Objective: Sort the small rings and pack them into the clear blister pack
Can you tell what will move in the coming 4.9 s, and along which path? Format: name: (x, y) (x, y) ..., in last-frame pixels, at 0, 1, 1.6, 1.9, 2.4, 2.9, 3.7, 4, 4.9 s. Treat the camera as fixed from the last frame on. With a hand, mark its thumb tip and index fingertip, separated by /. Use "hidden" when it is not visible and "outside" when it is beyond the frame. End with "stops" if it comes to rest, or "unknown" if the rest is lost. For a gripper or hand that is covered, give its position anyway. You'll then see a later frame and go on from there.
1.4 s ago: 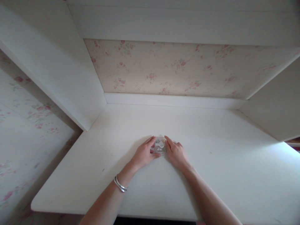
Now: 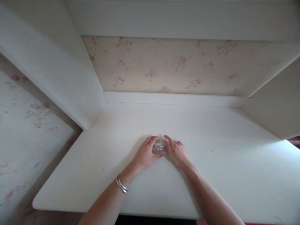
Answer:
clear plastic blister pack: (159, 145) (159, 146) (161, 144) (160, 144) (160, 144) (160, 143) (206, 132) (208, 134) (216, 138)
left hand: (163, 153)/(159, 137) (162, 155)/(160, 138) (163, 153)/(160, 137) (161, 155)/(160, 138) (161, 154)/(158, 136) (162, 153)/(158, 135) (161, 149)/(158, 136) (159, 147)/(159, 139) (154, 147)/(160, 140)
right hand: (167, 141)/(164, 137) (166, 141)/(164, 137) (169, 139)/(163, 139) (167, 139)/(163, 138) (166, 141)/(165, 136) (167, 140)/(166, 135) (209, 131)/(210, 129) unknown

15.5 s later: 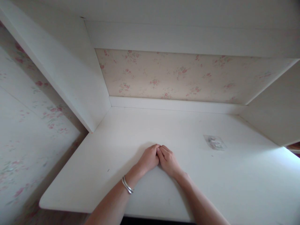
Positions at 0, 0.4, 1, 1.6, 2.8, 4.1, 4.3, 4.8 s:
clear plastic blister pack: (215, 142) (215, 142) (215, 142) hidden (162, 145) (135, 121) (133, 118) (159, 136)
left hand: (157, 153)/(164, 150) (157, 153)/(164, 150) (158, 153)/(164, 150) (160, 152)/(164, 150) (162, 143)/(162, 138) (137, 119)/(132, 117) (135, 117)/(130, 113) (146, 130)/(151, 126)
right hand: (158, 150)/(157, 156) (158, 150)/(156, 156) (158, 150)/(157, 156) (203, 136)/(209, 131) (166, 141)/(161, 139) (167, 140)/(162, 138) (167, 140)/(162, 138) (170, 138)/(166, 135)

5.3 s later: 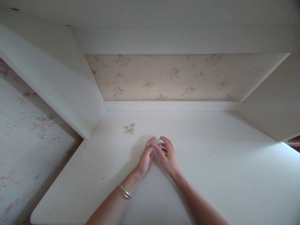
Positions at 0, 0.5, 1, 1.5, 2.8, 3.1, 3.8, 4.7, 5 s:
clear plastic blister pack: (157, 148) (155, 149) (155, 151) (161, 144) hidden hidden (208, 141) stops
left hand: (154, 145)/(155, 138) (156, 147)/(155, 140) (152, 143)/(157, 142) (160, 148)/(162, 151) (160, 150)/(163, 154) (158, 149)/(163, 154) (160, 160)/(163, 154) (161, 163)/(165, 156) (161, 162)/(165, 157)
right hand: (157, 147)/(159, 138) (161, 145)/(158, 142) (162, 142)/(158, 142) (169, 138)/(164, 138) unknown

